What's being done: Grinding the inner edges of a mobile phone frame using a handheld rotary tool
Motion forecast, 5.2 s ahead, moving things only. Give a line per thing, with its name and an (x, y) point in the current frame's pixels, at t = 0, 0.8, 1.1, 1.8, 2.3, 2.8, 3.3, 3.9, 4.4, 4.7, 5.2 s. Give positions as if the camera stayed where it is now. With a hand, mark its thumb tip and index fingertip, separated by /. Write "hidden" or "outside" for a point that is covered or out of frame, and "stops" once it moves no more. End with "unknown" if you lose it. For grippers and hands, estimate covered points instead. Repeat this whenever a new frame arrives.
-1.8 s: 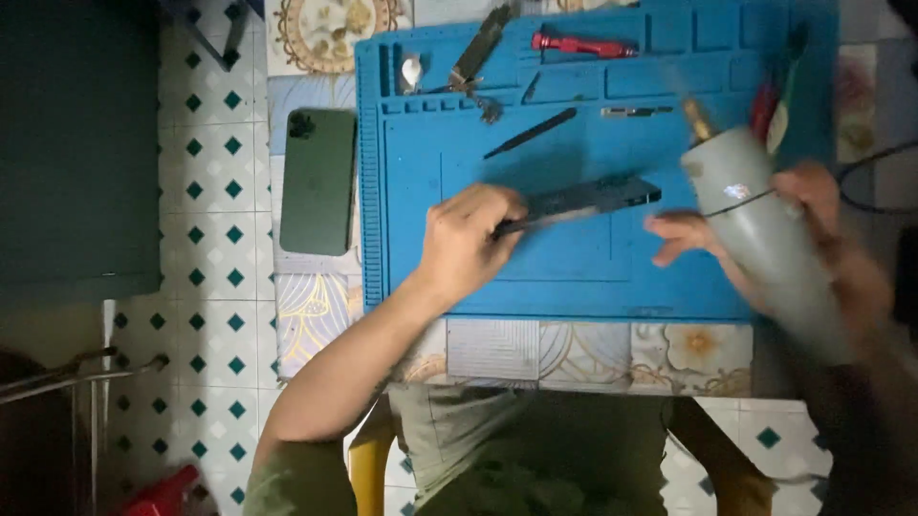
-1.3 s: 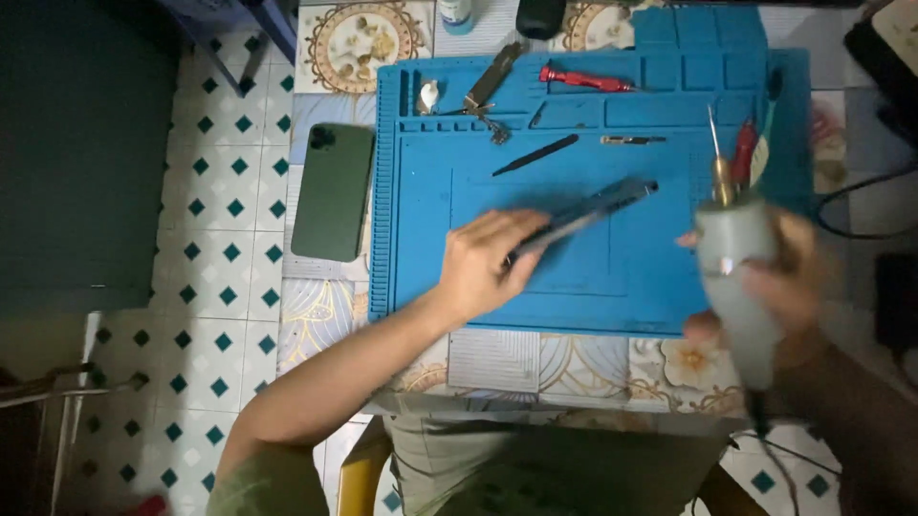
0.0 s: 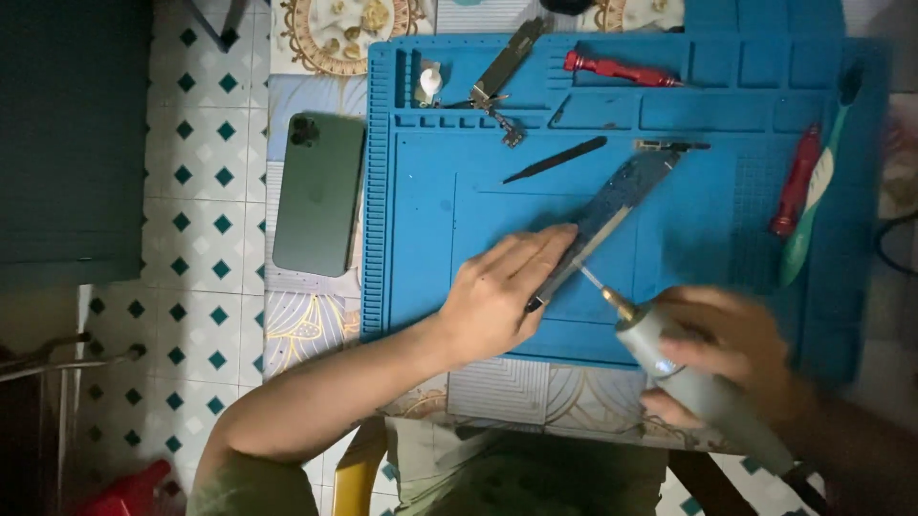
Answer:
grey handheld rotary tool: (696, 381) (705, 374) (701, 371) (685, 396) (696, 387) (708, 373) (690, 395) (691, 393) (689, 401) (692, 398) (694, 393)
right hand: (642, 397)/(666, 344) (648, 377)/(682, 331) (649, 382)/(683, 335) (636, 412)/(655, 367) (644, 395)/(668, 349) (653, 380)/(687, 332) (647, 406)/(657, 356) (640, 404)/(664, 349) (638, 415)/(654, 366) (645, 414)/(652, 362) (645, 408)/(665, 353)

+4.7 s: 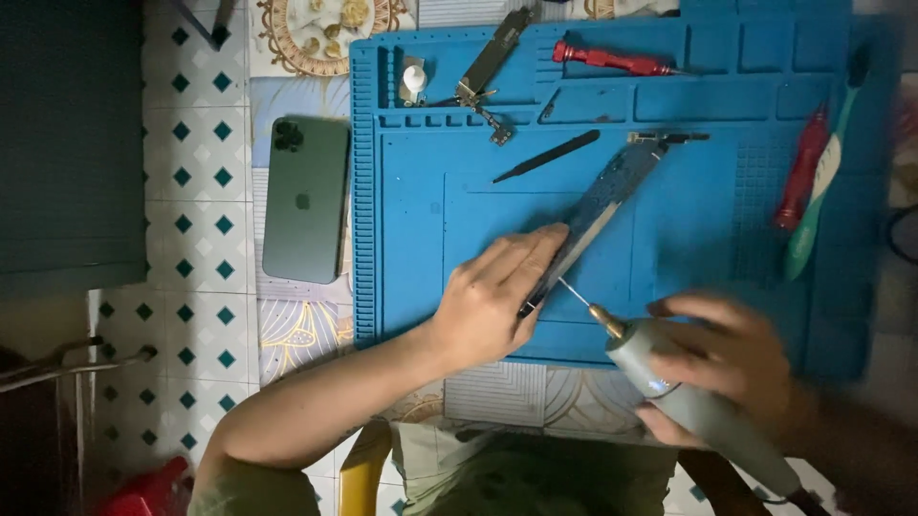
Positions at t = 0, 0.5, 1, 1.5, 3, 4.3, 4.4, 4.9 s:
grey handheld rotary tool: (691, 398) (693, 394) (707, 384) (711, 396) (713, 396) (698, 426) (685, 434) (701, 421)
left hand: (537, 287)/(558, 235) (542, 289)/(559, 235) (542, 282)/(560, 235) (546, 293)/(561, 238) (555, 306)/(569, 249) stops
right hand: (643, 415)/(650, 363) (644, 408)/(662, 354) (651, 388)/(677, 333) (666, 415)/(689, 366) (658, 406)/(681, 357) (647, 430)/(661, 385) (636, 456)/(650, 399) (666, 395)/(663, 378)

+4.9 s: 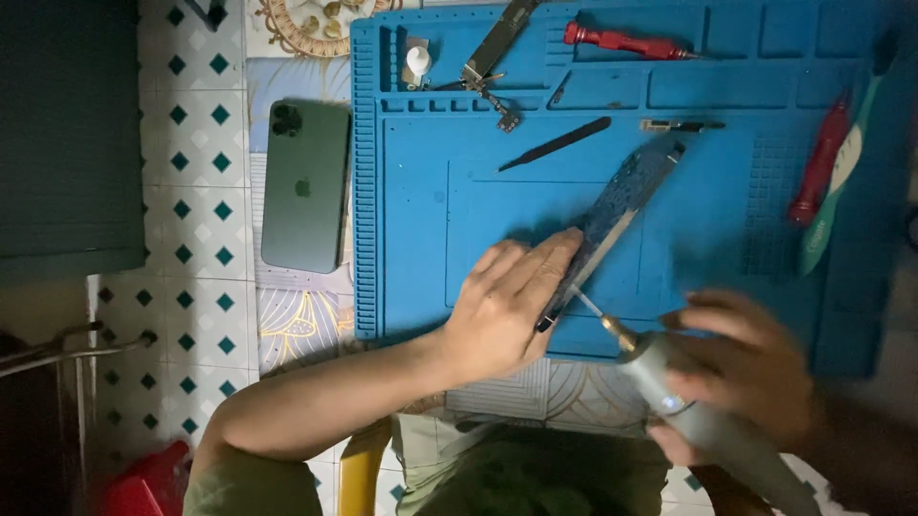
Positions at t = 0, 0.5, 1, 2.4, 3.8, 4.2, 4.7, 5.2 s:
grey handheld rotary tool: (709, 419) (705, 420) (698, 425) (702, 424) (697, 427) (701, 421) (693, 432) (691, 435)
right hand: (673, 391)/(670, 375) (644, 426)/(670, 385) (641, 438)/(653, 385) (643, 428)/(662, 385) (648, 403)/(655, 387) (641, 425)/(662, 386) (643, 418)/(654, 395) (652, 414)/(647, 401)

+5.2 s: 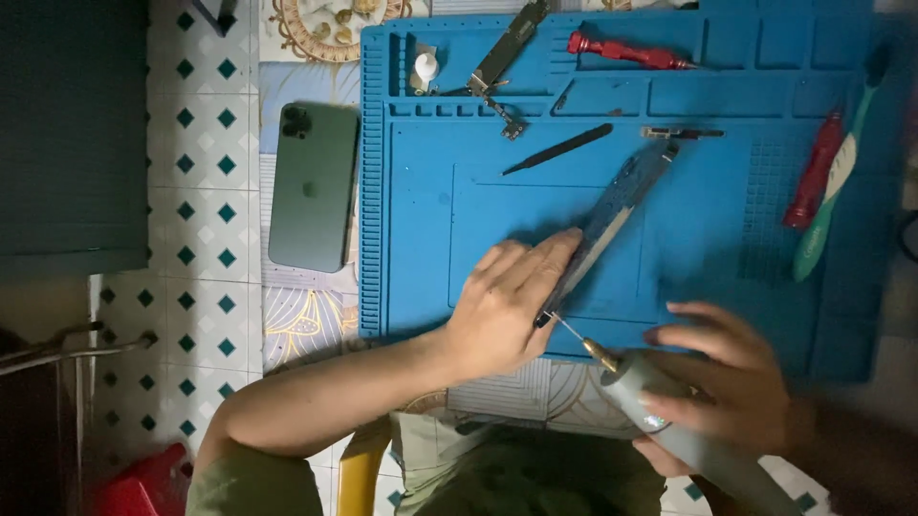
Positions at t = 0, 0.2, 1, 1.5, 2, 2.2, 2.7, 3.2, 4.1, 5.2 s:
grey handheld rotary tool: (688, 433) (692, 426) (689, 431) (683, 435) (684, 435) (688, 431) (689, 427) (695, 421) (692, 427) (710, 401)
right hand: (650, 412)/(645, 400) (635, 430)/(654, 386) (644, 410)/(656, 388) (625, 438)/(643, 403) (648, 403)/(645, 400) (658, 423)/(647, 391) (632, 435)/(653, 388) (639, 433)/(654, 385) (638, 420)/(655, 392) (646, 410)/(678, 362)

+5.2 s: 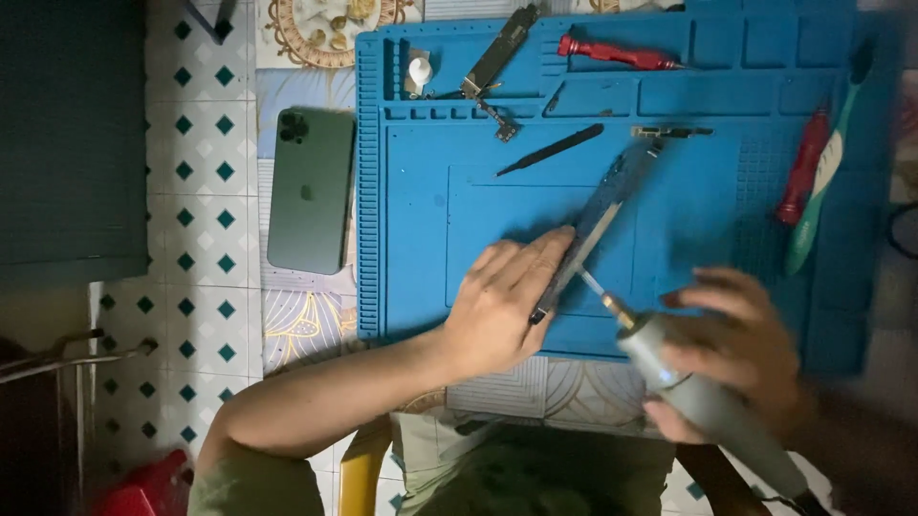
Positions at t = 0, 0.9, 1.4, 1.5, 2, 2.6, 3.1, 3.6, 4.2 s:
metal phone frame: (595, 229) (595, 229) (563, 198) (561, 197) (561, 198) (563, 197) (567, 209) (567, 218) (564, 228)
grey handheld rotary tool: (703, 396) (710, 392) (790, 311) (795, 334) (825, 344) (794, 299) (758, 420) (557, 473) (557, 473)
green and white toothbrush: (828, 159) (828, 159) (828, 159) (828, 159) (828, 159) (828, 159) (828, 159) (821, 175) outside
left hand: (553, 296)/(568, 237) (553, 294)/(567, 238) (532, 258)/(547, 215) (531, 257)/(545, 212) (531, 257)/(545, 215) (531, 257)/(549, 242) (535, 264)/(549, 222) (534, 270)/(553, 224) (535, 276)/(553, 227)
right hand: (642, 406)/(671, 357) (655, 398)/(678, 350) (689, 245)/(738, 205) (694, 252)/(744, 201) (849, 232)/(795, 193) (722, 253)/(737, 165) (708, 258)/(737, 179) (866, 48)/(869, 35) outside

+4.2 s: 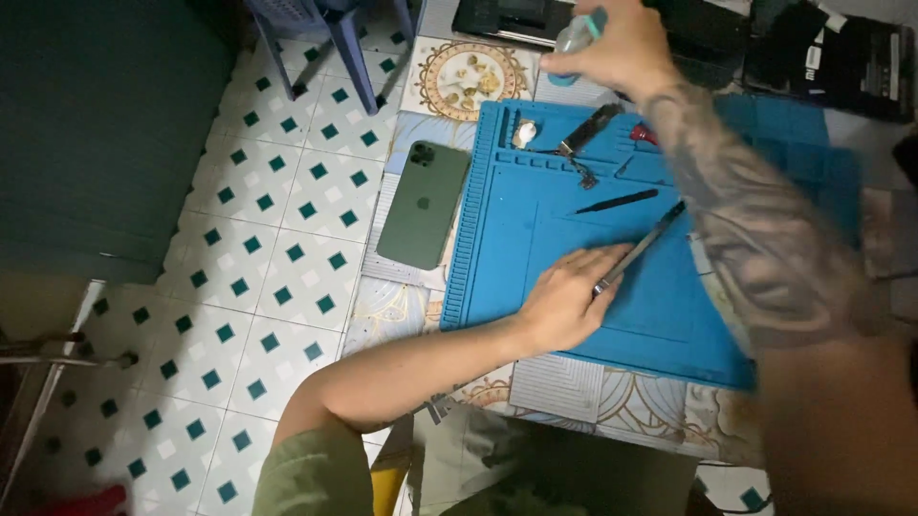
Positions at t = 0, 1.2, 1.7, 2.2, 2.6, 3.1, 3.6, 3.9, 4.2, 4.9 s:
green and white toothbrush: (597, 23) (781, 299) (767, 279) (824, 139) (729, 91) (783, 77) (835, 270) (737, 271) (722, 280) (678, 291)
small clear dropper bottle: (571, 50) (677, 291) (704, 270) (789, 84) (705, 86) (688, 89) stops
right hand: (548, 65)/(576, 15) (661, 309)/(687, 273) (687, 298)/(699, 247) (769, 100)/(799, 66) (696, 102)/(710, 64) (713, 106)/(750, 65) (839, 270)/(834, 264) (735, 270)/(722, 231) (711, 282)/(684, 257) (681, 316)/(663, 276)

